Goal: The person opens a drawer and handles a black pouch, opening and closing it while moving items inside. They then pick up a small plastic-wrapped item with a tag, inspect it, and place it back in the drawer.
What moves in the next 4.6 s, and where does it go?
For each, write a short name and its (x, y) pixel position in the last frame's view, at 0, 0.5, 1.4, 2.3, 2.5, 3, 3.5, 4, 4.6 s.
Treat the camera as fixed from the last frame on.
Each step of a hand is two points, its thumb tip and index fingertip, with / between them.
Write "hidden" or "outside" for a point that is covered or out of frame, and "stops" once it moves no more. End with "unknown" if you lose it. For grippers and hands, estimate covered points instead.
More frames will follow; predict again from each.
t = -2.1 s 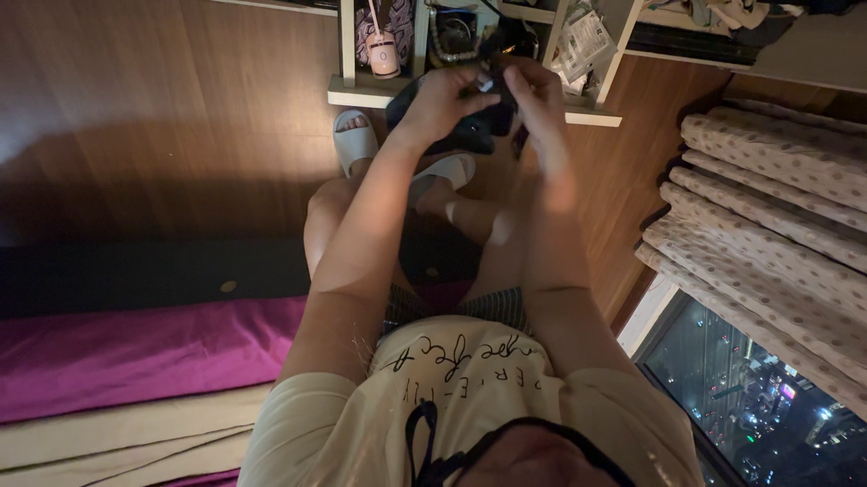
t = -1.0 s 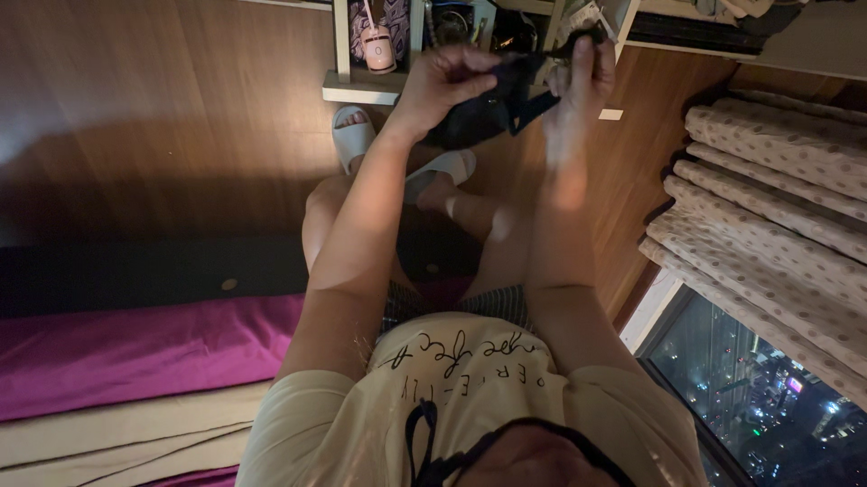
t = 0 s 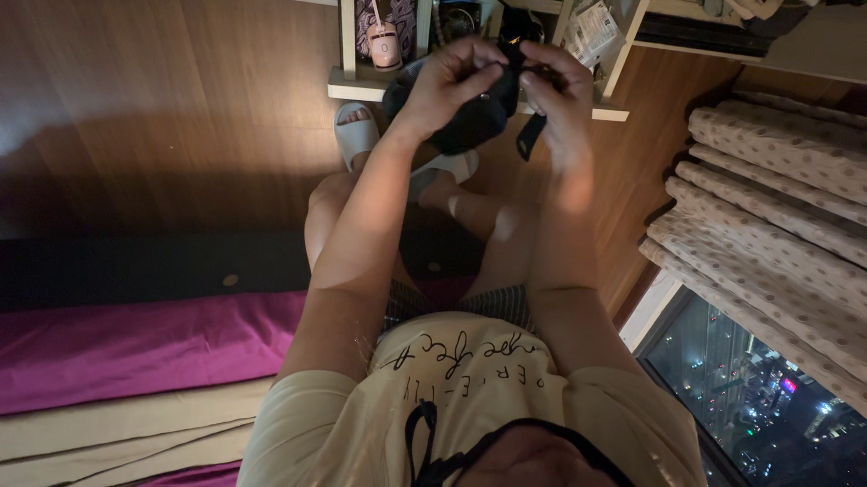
black pouch with strap: (467, 111) (454, 98) (455, 99) (454, 99) (457, 93) (458, 91) (455, 87) (472, 87) (527, 190)
left hand: (496, 73)/(502, 63) (504, 92)/(494, 57) (502, 88)/(485, 47) (496, 70)/(477, 38) (489, 58)/(473, 30) (481, 35)/(465, 13) (461, 52)/(476, 44) (476, 93)/(489, 64) (584, 154)/(594, 134)
right hand: (524, 80)/(529, 52) (537, 63)/(536, 55) (525, 62)/(528, 54) (515, 66)/(519, 53) (510, 57)/(513, 48) (548, 40)/(545, 18) (522, 55)/(530, 28) (547, 93)/(557, 66) (597, 147)/(620, 124)

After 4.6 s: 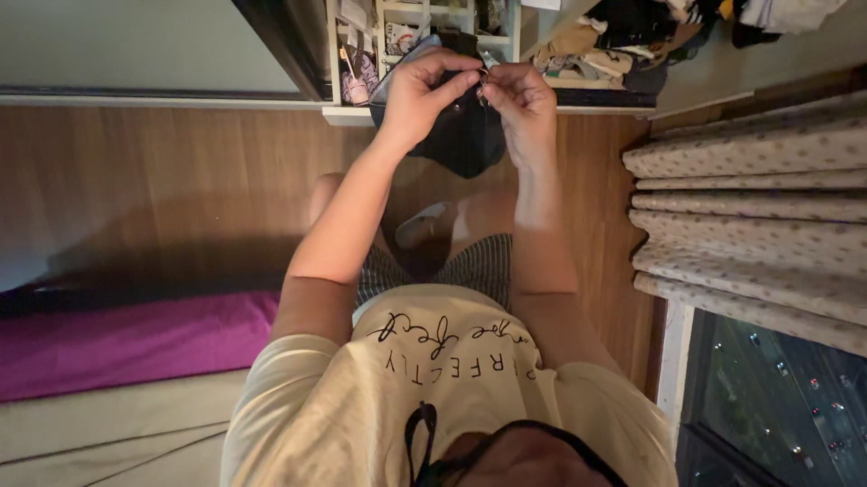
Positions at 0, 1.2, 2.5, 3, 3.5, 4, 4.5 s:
black pouch with strap: (451, 122) (442, 92) (438, 92) (434, 94) (444, 101) (425, 93) (438, 106)
left hand: (471, 78)/(474, 66) (468, 75)/(474, 52) (457, 83)/(468, 48) (459, 88)/(467, 54) (456, 88)/(464, 55) (462, 89)/(467, 82) (466, 99)/(473, 57)
right hand: (489, 91)/(497, 74) (492, 85)/(485, 79) (483, 93)/(480, 84) (481, 90)/(484, 77) (491, 88)/(494, 74) (474, 97)/(487, 81) (478, 91)/(487, 80)

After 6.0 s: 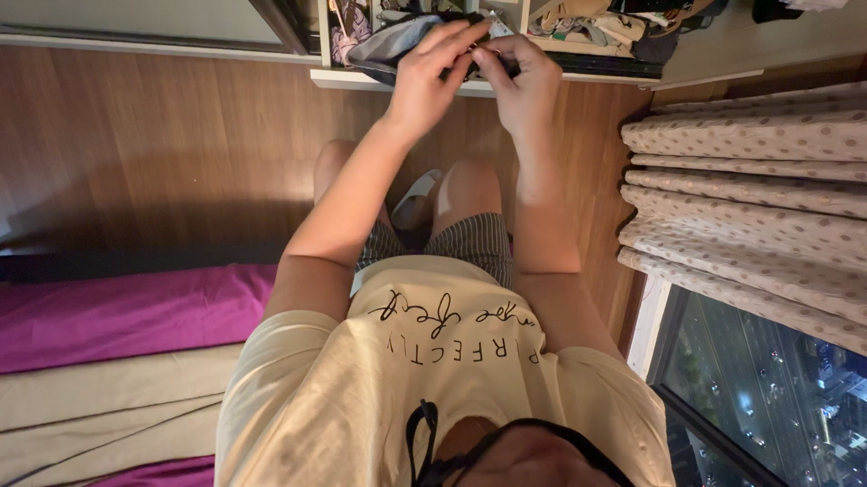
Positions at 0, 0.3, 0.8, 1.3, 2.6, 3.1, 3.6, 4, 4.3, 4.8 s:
black pouch with strap: (409, 47) (410, 49) (421, 28) (432, 61) (467, 121) (462, 111) (407, 43) (429, 68) (410, 66) (415, 73)
left hand: (467, 57)/(482, 24) (465, 63)/(482, 16) (467, 66)/(491, 25) (463, 71)/(485, 38) (471, 112)/(473, 33) (473, 95)/(452, 68) (462, 69)/(463, 50) (471, 80)/(470, 68) (457, 59)/(458, 58) (457, 59)/(464, 55)
right hand: (480, 51)/(488, 48) (479, 57)/(488, 51) (483, 59)/(491, 56) (478, 67)/(484, 61) (527, 49)/(523, 43) (522, 52)/(521, 46) (484, 94)/(485, 83) (488, 92)/(492, 80) (488, 92)/(489, 77) (475, 111)/(485, 95)

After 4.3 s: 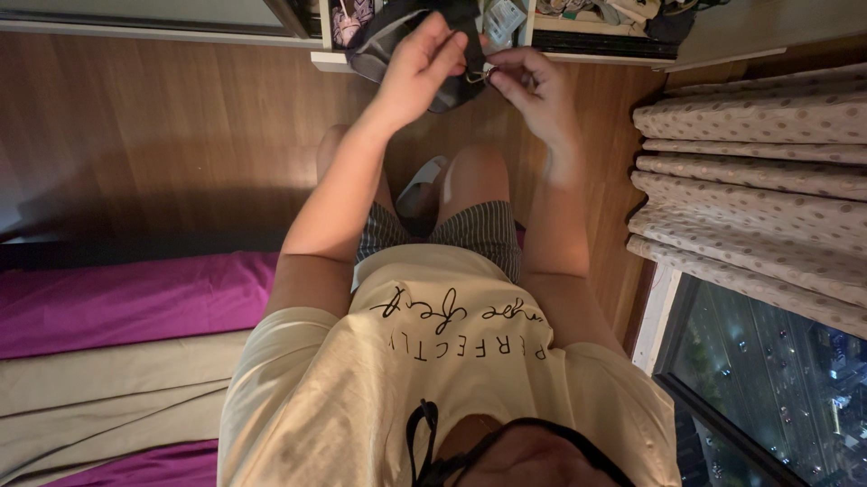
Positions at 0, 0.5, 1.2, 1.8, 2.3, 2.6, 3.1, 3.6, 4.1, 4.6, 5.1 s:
black pouch with strap: (413, 49) (419, 57) (489, 74) (446, 114) (447, 141) (431, 131) (443, 179) (414, 116) (419, 147) (434, 145) (439, 118)
left hand: (463, 41)/(464, 40) (462, 42)/(470, 37) (454, 104)/(412, 1) (401, 94)/(419, 62) (429, 118)/(445, 82) (423, 101)/(412, 69) (457, 161)/(431, 118) (389, 102)/(397, 88) (389, 100)/(402, 89) (440, 142)/(441, 120) (440, 133)/(419, 100)
right hand: (495, 77)/(496, 61) (480, 97)/(491, 80) (556, 59)/(552, 57) (553, 45)/(579, 3) (458, 142)/(490, 37) (451, 120)/(460, 94) (435, 124)/(452, 108) (460, 116)/(467, 88) (436, 119)/(436, 95) (442, 106)/(477, 58) (435, 120)/(443, 89)

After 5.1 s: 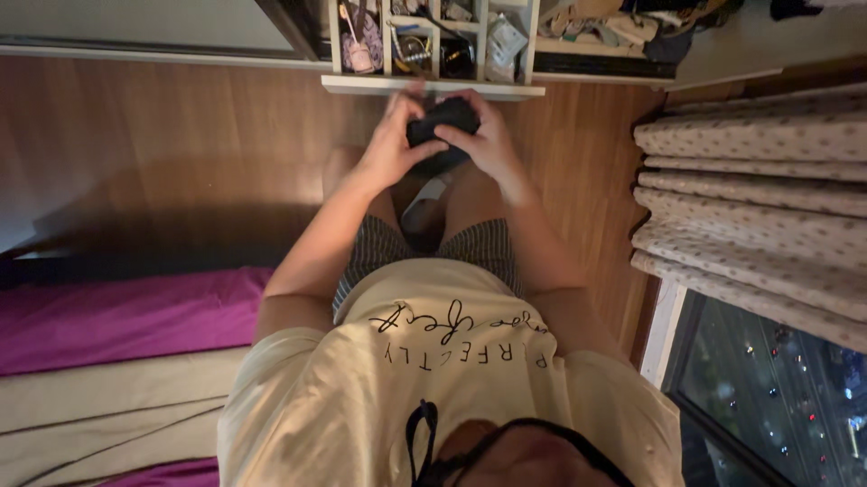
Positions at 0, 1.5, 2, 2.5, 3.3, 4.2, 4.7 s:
clear packet with white barcode tag: (505, 39) (505, 39) (505, 39) (505, 39) (505, 39) (517, 45) (433, 57)
left hand: (443, 145)/(422, 113) (389, 7)/outside (389, 2)/outside (401, 16)/(402, 15) (419, 27)/(425, 33) (425, 44)/(426, 37) (429, 51)/(428, 45)

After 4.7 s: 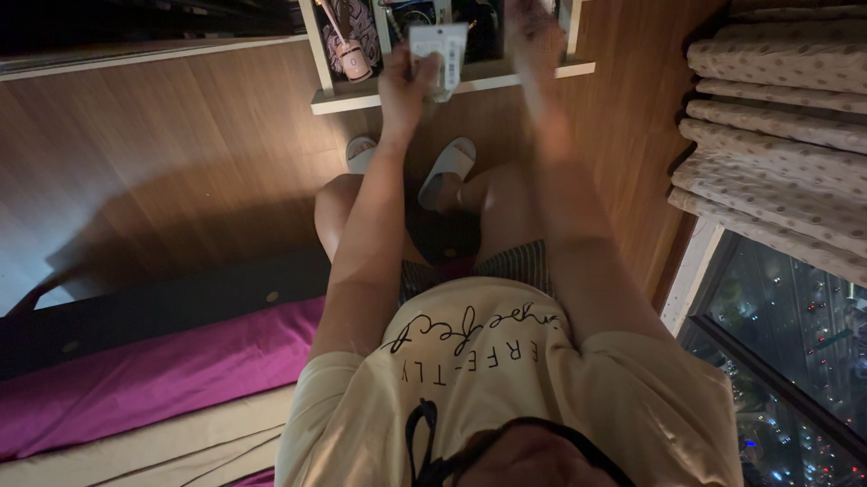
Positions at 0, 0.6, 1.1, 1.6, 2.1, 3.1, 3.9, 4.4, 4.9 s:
clear packet with white barcode tag: (438, 60) (427, 56) (439, 55) (447, 60) (435, 42) (427, 30) (430, 32) (452, 46) (429, 40)
white plastic packet with pink print: hidden (532, 18) (541, 28) (521, 27) (437, 76) (439, 66) (440, 68) (456, 95) (447, 75)
thin gold bangle: hidden hidden hidden hidden hidden hidden (587, 17) (475, 86) (452, 54)
left hand: (432, 57)/(429, 47) (425, 52)/(419, 38) (430, 61)/(436, 47) (418, 52)/(441, 50) (433, 66)/(415, 30) (433, 60)/(406, 17) (437, 60)/(410, 17) (449, 70)/(456, 71) (436, 54)/(436, 32)
right hand: (513, 5)/(508, 22) (516, 26)/(549, 18) (555, 23)/(562, 17) (539, 25)/(543, 25) (456, 80)/(442, 78) (539, 12)/(546, 12) outside (464, 64)/(457, 49) (475, 50)/(471, 37)

